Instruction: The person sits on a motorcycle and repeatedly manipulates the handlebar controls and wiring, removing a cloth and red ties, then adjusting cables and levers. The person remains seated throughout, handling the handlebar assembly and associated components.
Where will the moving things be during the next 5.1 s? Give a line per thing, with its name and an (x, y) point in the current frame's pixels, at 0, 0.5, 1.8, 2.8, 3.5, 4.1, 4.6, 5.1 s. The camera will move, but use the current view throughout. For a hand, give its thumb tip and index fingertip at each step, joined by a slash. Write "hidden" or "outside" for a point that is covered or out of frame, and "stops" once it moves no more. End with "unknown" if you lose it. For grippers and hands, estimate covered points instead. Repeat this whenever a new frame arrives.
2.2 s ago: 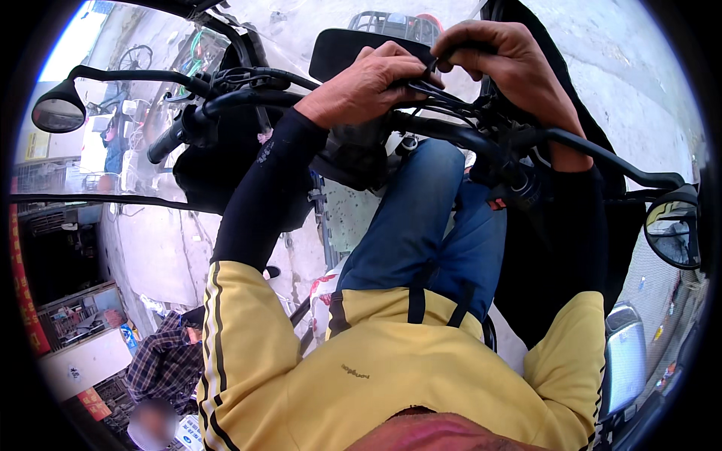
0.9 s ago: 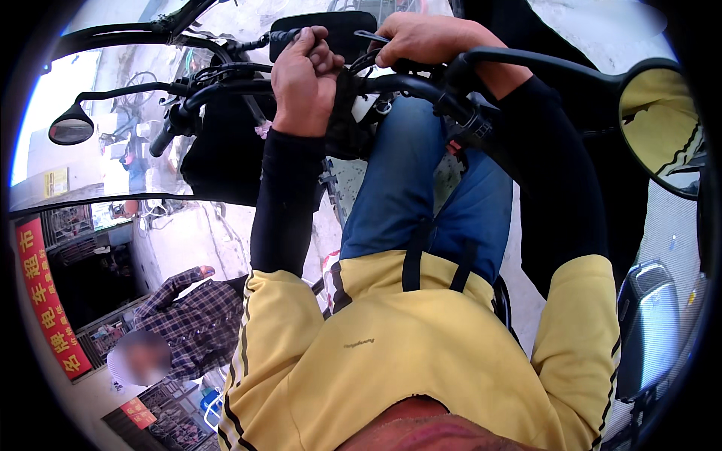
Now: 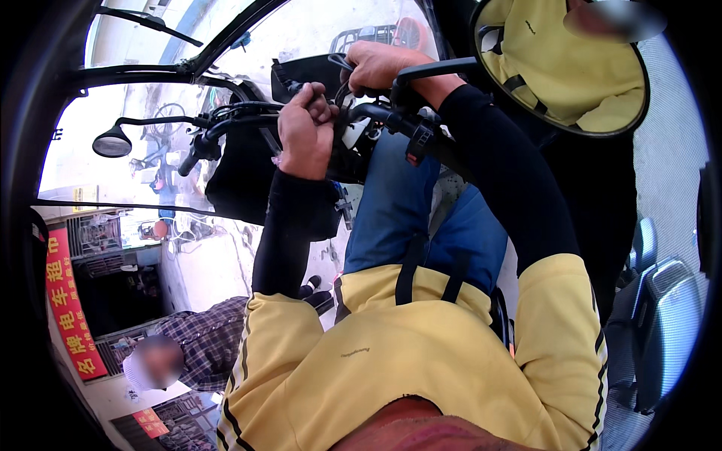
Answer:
black brake cable: (340, 62) (339, 62) (360, 65) (380, 72) (369, 70) (356, 77) (332, 68) (320, 70)
black spiral cable wrap: (289, 82) (321, 94) (398, 166) (413, 162) hidden hidden (498, 90) (458, 190)
left hand: (305, 83)/(319, 87) (294, 79)/(308, 74) (359, 118)/(355, 101) (362, 156)/(353, 115) (330, 110)/(330, 86) (332, 96)/(348, 93) (304, 96)/(313, 81) (411, 240)/(391, 169)
right hand: (355, 86)/(353, 83) (342, 88)/(342, 88) (369, 89)/(383, 94) (389, 57)/(387, 62) (378, 72)/(377, 75) (375, 63)/(389, 63) (478, 18)/(473, 28) (423, 213)/(429, 191)

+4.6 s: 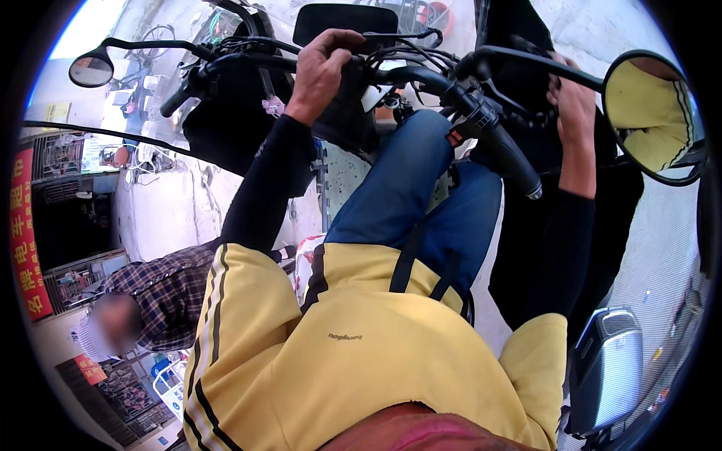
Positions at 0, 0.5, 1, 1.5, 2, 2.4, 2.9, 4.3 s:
black brake cable: (400, 35) (389, 32) (389, 32) (389, 32) (407, 34) (457, 51) (458, 56) (456, 44)
black spiral cable wrap: (525, 115) (450, 195) (361, 171) stops
black brake lever: (502, 99) (502, 99) (502, 99) hidden hidden hidden hidden (521, 109)
left hand: (342, 50)/(359, 37) (418, 243)/(420, 165) (349, 193)/(342, 180) (359, 85)/(359, 69) (395, 54)/(400, 48) (462, 51)/(474, 48) (463, 57)/(461, 66) (456, 57)/(454, 55)
right hand: (554, 56)/(545, 61) (444, 223)/(457, 204) (400, 186)/(405, 160) (495, 110)/(511, 99) (474, 138)/(520, 98) (496, 147)/(520, 120) (512, 143)/(521, 135) (510, 142)/(531, 94)

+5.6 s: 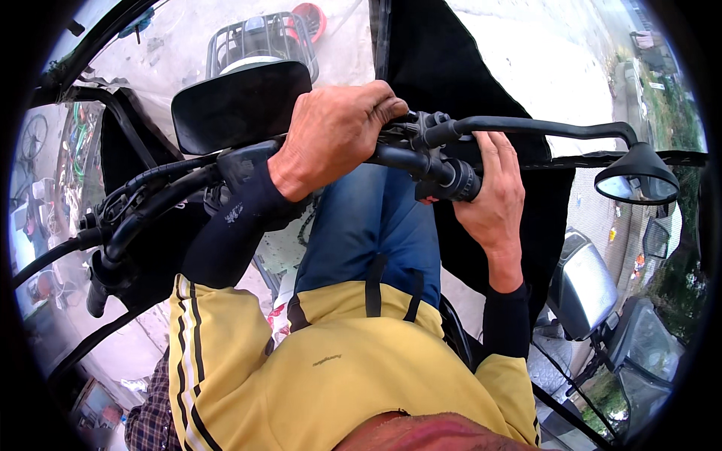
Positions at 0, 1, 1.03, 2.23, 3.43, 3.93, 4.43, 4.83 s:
black brake cable: (404, 116) (400, 102) (400, 102) (399, 104) (403, 86) (403, 85) (418, 89) (432, 95)
left hand: (392, 106)/(385, 105) (396, 85)/(387, 88) (395, 85)/(386, 88) (388, 92)/(380, 92) (412, 54)/(382, 73) (406, 54)/(384, 67) (418, 71)/(401, 73) (417, 84)/(422, 83)
right hand: (461, 175)/(477, 129) (457, 167)/(472, 132) (458, 166)/(472, 132) (457, 166)/(476, 120) (458, 161)/(475, 136) (458, 162)/(475, 156) (456, 167)/(483, 123) (453, 176)/(472, 124)

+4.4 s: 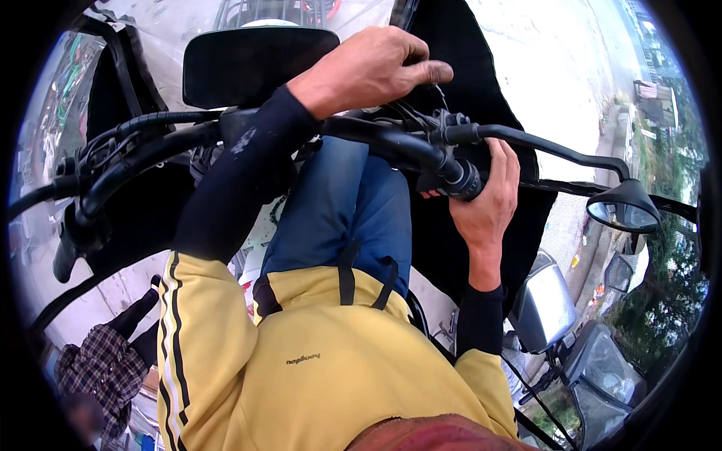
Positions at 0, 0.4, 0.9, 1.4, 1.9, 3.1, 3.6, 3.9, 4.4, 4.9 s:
black brake cable: (438, 89) (447, 98) (430, 90) (427, 82) (416, 63) (390, 80) (393, 75) hidden hidden hidden
black handlebar assembly with mirrors: (248, 127) (248, 125) (305, 137) (307, 138) (299, 121) (296, 134) (308, 129) stops
black brake lever: (479, 152) (474, 149) (469, 155) (461, 143) (459, 122) (455, 150) (468, 163) stops
left hand: (445, 73)/(423, 70) (436, 84)/(440, 85) (439, 100)/(428, 101) (440, 90)/(421, 92) (431, 74)/(407, 67) (413, 99)/(406, 98) (398, 73)/(389, 71) (397, 60)/(390, 65) (426, 80)/(407, 88) (374, 62)/(365, 82)
right hand: (453, 170)/(489, 135) (450, 178)/(479, 133) (473, 153)/(467, 156) (456, 138)/(447, 134) (455, 116)/(449, 106) (453, 140)/(441, 130) (440, 112)/(418, 92) (420, 106)/(408, 101) (417, 102)/(401, 110) (454, 144)/(433, 140)

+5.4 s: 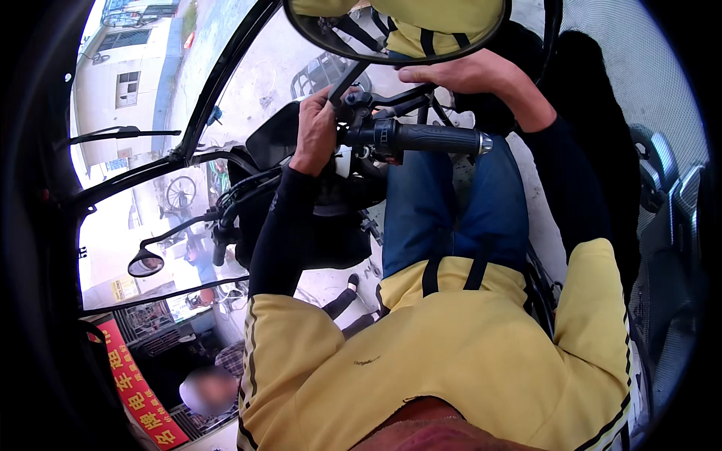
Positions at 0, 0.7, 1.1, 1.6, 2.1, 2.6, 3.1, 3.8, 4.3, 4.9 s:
black brake cable: hidden (334, 85) (354, 73) (370, 71) (369, 70) (384, 81) (386, 73) (371, 82) (374, 78) (401, 81)
black handlebar assembly with mirrors: (316, 158) (301, 166) (290, 174) (290, 168) (292, 163) (288, 161) (297, 168) (300, 167) (298, 165) (285, 162)
black brake lever: (408, 98) (387, 89) (390, 83) (399, 83) (415, 94) (409, 93) (397, 90) (404, 98) (396, 91) (390, 103)
left hand: (343, 89)/(358, 94) (340, 77)/(343, 75) (347, 77)/(350, 87) (355, 71)/(366, 79) (356, 70)/(357, 68) (380, 74)/(383, 80) (384, 75)/(390, 77) (376, 84)/(380, 90) (375, 82)/(387, 82) (392, 75)/(406, 79)
right hand: (399, 74)/(404, 72) (408, 78)/(401, 74) (407, 71)/(422, 64) (418, 77)/(429, 65) (421, 84)/(430, 75) (423, 91)/(417, 76) (421, 88)/(417, 77) (420, 103)/(434, 100) (418, 98)/(436, 103) (417, 106)/(378, 86)

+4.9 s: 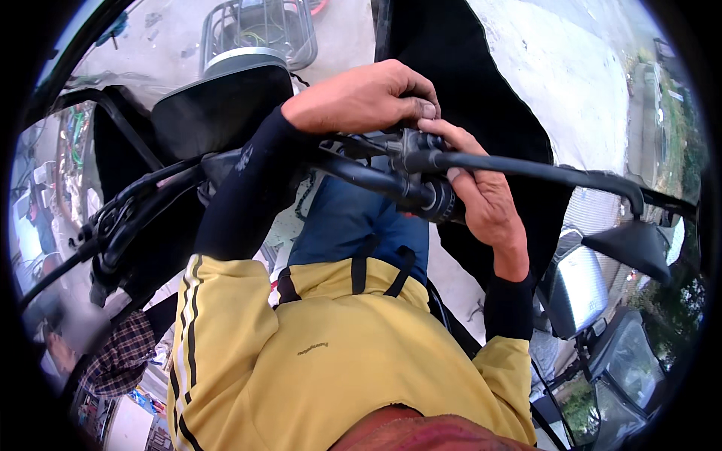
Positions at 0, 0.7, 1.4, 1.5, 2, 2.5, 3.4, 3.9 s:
black brake cable: (429, 118) (436, 131) (403, 137) (399, 141) (381, 151) (389, 165) (418, 129) (399, 118)
black handlebar assembly with mirrors: (231, 167) (265, 162) (281, 129) (281, 121) (299, 104) (304, 105) (243, 156) (240, 175)
black brake lever: (451, 171) (466, 180) (472, 182) (471, 184) (470, 176) (470, 187) (448, 176) (433, 148)
left hand: (429, 111)/(428, 115) (406, 139)/(411, 108) (393, 142)/(384, 124) (386, 145)/(383, 126) (370, 154)/(368, 136) (363, 158)/(362, 141) (420, 121)/(423, 123) (410, 111)/(415, 112)
right hand: (448, 169)/(424, 125) (423, 212)/(462, 183) (428, 213)/(462, 186) (428, 216)/(462, 187) (444, 198)/(455, 168) (441, 201)/(458, 178) (441, 172)/(448, 171) (428, 153)/(434, 147)

